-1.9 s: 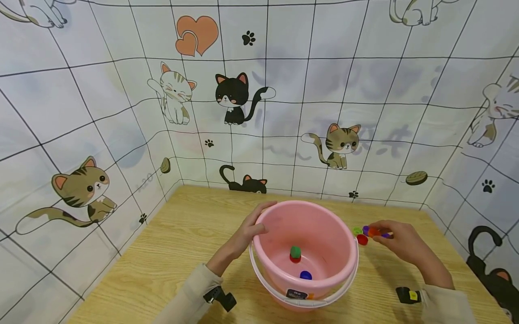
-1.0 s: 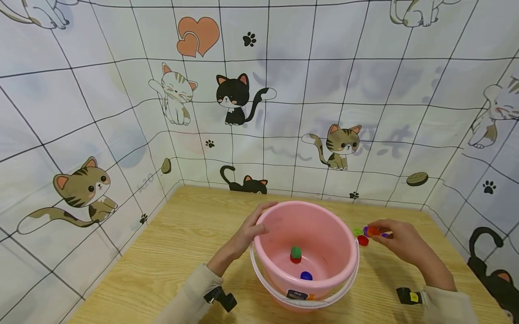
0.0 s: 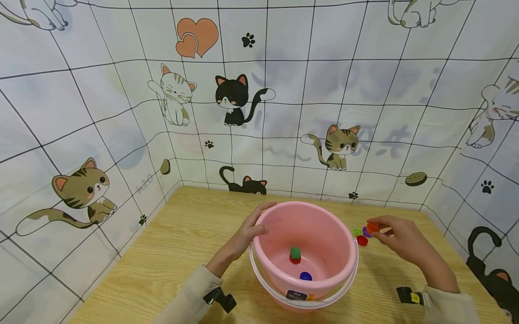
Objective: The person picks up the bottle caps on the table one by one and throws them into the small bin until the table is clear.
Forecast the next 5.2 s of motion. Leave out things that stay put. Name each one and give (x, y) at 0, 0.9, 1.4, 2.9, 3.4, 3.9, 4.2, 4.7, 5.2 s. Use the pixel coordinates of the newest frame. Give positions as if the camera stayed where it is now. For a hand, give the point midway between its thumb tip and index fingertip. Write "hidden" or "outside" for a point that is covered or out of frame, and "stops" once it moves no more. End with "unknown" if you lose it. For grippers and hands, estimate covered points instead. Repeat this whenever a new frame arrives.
orange bottle cap: (373, 227) (371, 225) (366, 225) (340, 195) (326, 190) (315, 192) stops
right hand: (373, 230) (371, 228) (366, 227) (340, 198) (327, 193) (316, 197) stops

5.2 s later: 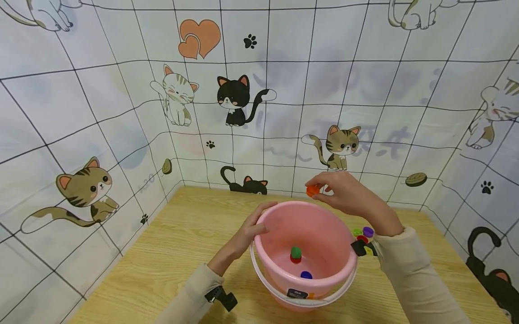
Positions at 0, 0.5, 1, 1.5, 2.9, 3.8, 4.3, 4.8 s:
orange bottle cap: (312, 190) (312, 190) (307, 218) (307, 218) hidden hidden hidden hidden
right hand: (314, 194) (314, 193) (314, 191) (315, 192) (342, 202) (356, 222) (362, 232) (361, 236)

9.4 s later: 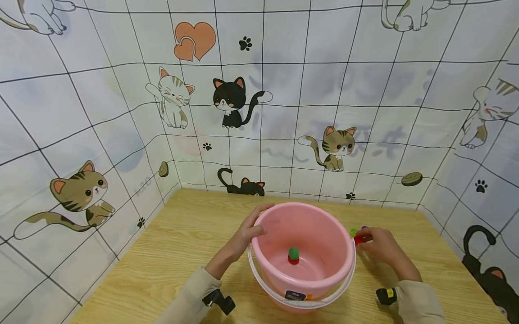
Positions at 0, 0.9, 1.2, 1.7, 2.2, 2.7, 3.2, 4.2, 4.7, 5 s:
red bottle cap: (359, 239) (360, 233) (359, 231) (359, 228) (359, 225) (358, 223) (354, 216) (342, 204) (334, 200) (329, 196)
right hand: (360, 241) (360, 234) (360, 232) (361, 230) (360, 227) (359, 225) (354, 219) (342, 205) (334, 201) (329, 200)

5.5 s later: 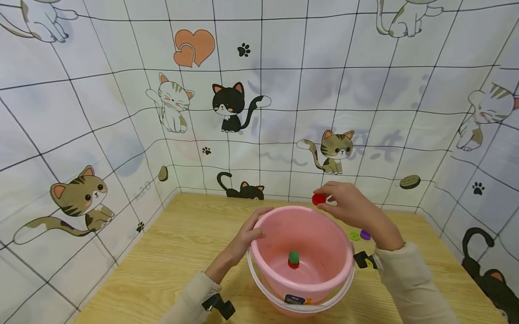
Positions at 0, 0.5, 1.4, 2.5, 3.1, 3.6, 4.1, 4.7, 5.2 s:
red bottle cap: (319, 199) (319, 195) (309, 194) (308, 193) (307, 192) (309, 192) (309, 193) (297, 280) (297, 280)
right hand: (320, 202) (319, 199) (310, 197) (310, 195) (311, 194) (312, 193) (312, 194) (311, 194) (319, 191)

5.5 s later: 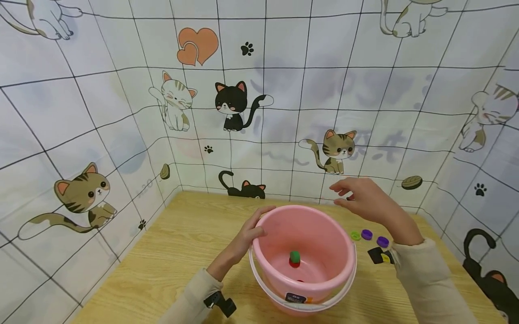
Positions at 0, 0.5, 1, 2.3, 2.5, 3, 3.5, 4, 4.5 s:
right hand: (336, 197) (351, 216) (354, 233) (352, 242) (354, 242) (356, 244) (353, 244) stops

